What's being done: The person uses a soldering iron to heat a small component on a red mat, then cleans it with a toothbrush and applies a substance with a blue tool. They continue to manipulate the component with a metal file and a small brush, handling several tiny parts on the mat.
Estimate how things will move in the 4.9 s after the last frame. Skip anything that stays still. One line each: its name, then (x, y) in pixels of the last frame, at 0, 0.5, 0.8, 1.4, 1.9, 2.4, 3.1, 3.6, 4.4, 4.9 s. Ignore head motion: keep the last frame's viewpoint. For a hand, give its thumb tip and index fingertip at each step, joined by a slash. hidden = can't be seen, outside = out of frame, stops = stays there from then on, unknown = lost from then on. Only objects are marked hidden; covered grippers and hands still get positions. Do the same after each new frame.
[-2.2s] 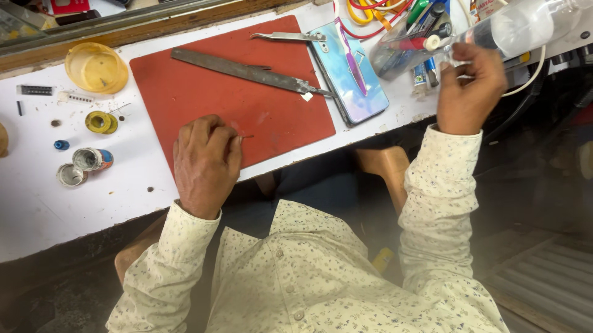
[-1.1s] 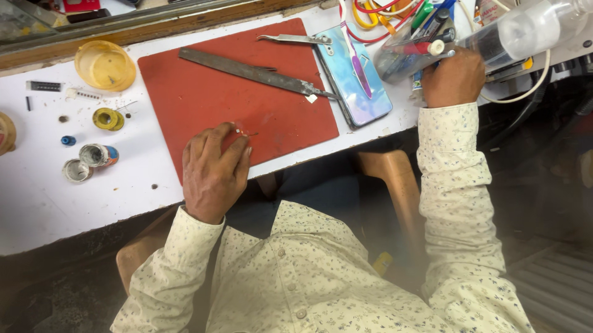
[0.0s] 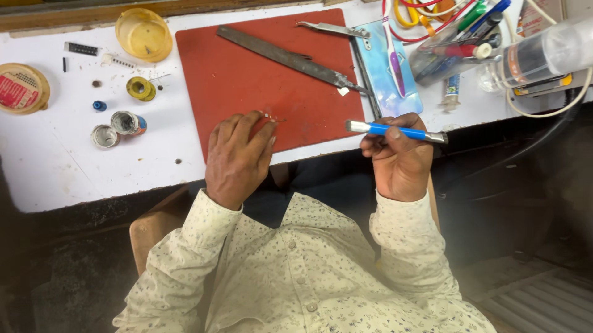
blue double-ended scraper tool: (397, 132) (326, 121) (334, 115) (328, 112) (339, 111) (341, 108) (352, 119) (332, 126) stops
right hand: (392, 131)/(394, 127) (312, 125)/(318, 115) (316, 117)/(323, 110) (315, 113)/(324, 108) (319, 115)/(327, 108) (319, 111)/(326, 107) (333, 109)/(343, 107) (313, 122)/(311, 113) stops

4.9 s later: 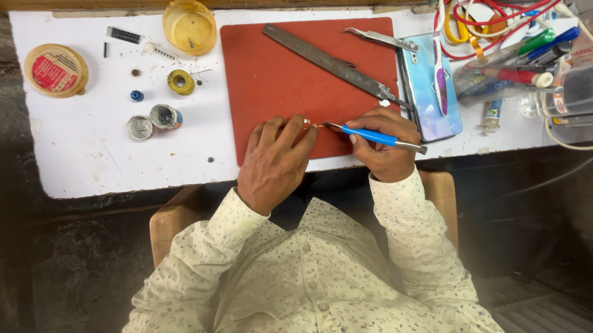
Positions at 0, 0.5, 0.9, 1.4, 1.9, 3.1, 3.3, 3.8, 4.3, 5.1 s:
blue double-ended scraper tool: (372, 136) (372, 135) (366, 138) (379, 130) (375, 128) (369, 131) (367, 132) (357, 118) (330, 124) (336, 126)
right hand: (352, 134)/(351, 122) (352, 133)/(351, 122) (351, 136)/(348, 125) (358, 131)/(360, 119) (353, 128)/(357, 120) (351, 127)/(356, 121) (347, 130)/(353, 124) (345, 133)/(346, 126) (332, 130)/(332, 117) (331, 132)/(337, 123)

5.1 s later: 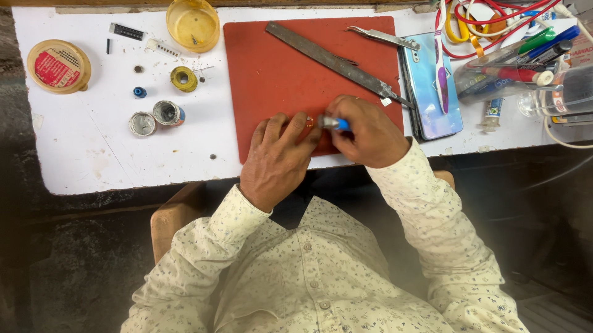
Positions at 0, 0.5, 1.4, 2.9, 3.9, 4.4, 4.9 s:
blue double-ended scraper tool: (337, 124) (391, 123) (371, 134) (373, 128) stops
right hand: (332, 129)/(339, 121) (385, 122)/(379, 118) (350, 130)/(363, 127) (353, 129)/(365, 120) stops

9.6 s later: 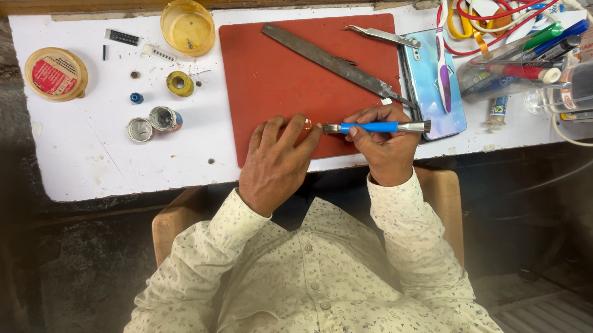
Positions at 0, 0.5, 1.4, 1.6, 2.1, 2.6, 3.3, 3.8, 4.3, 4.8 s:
blue double-ended scraper tool: (372, 128) (375, 127) (373, 125) (372, 125) (371, 127) (371, 130) (407, 126) (405, 122) (415, 128) (378, 53)
right hand: (353, 127)/(364, 121) (354, 125)/(367, 120) (352, 126)/(364, 119) (352, 127)/(363, 119) (351, 127)/(364, 121) (352, 129)/(367, 123) (392, 123)/(408, 115) (392, 115)/(407, 107) (420, 115)/(419, 95) (365, 64)/(373, 31)

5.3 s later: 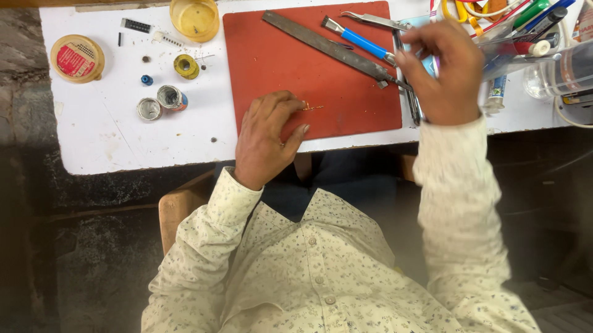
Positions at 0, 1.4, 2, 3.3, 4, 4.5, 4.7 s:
small open solder paste jar: (171, 98) (171, 98) (171, 98) (171, 98) (171, 98) (201, 106) (209, 115)
thin metal needle: hidden hidden hidden hidden (247, 91) (225, 111) (212, 116)
left hand: (303, 128)/(299, 109) (244, 175)/(242, 167) (250, 176)/(245, 171) (258, 172)/(245, 144) (209, 135)/(178, 141) (206, 114)/(187, 95) (210, 122)/(198, 101)
right hand: (397, 63)/(403, 52) (375, 179)/(376, 166) (400, 99)/(406, 93) (356, 28)/(356, 33) (261, 93)/(255, 88) (242, 116)/(234, 111) (231, 124)/(216, 118)

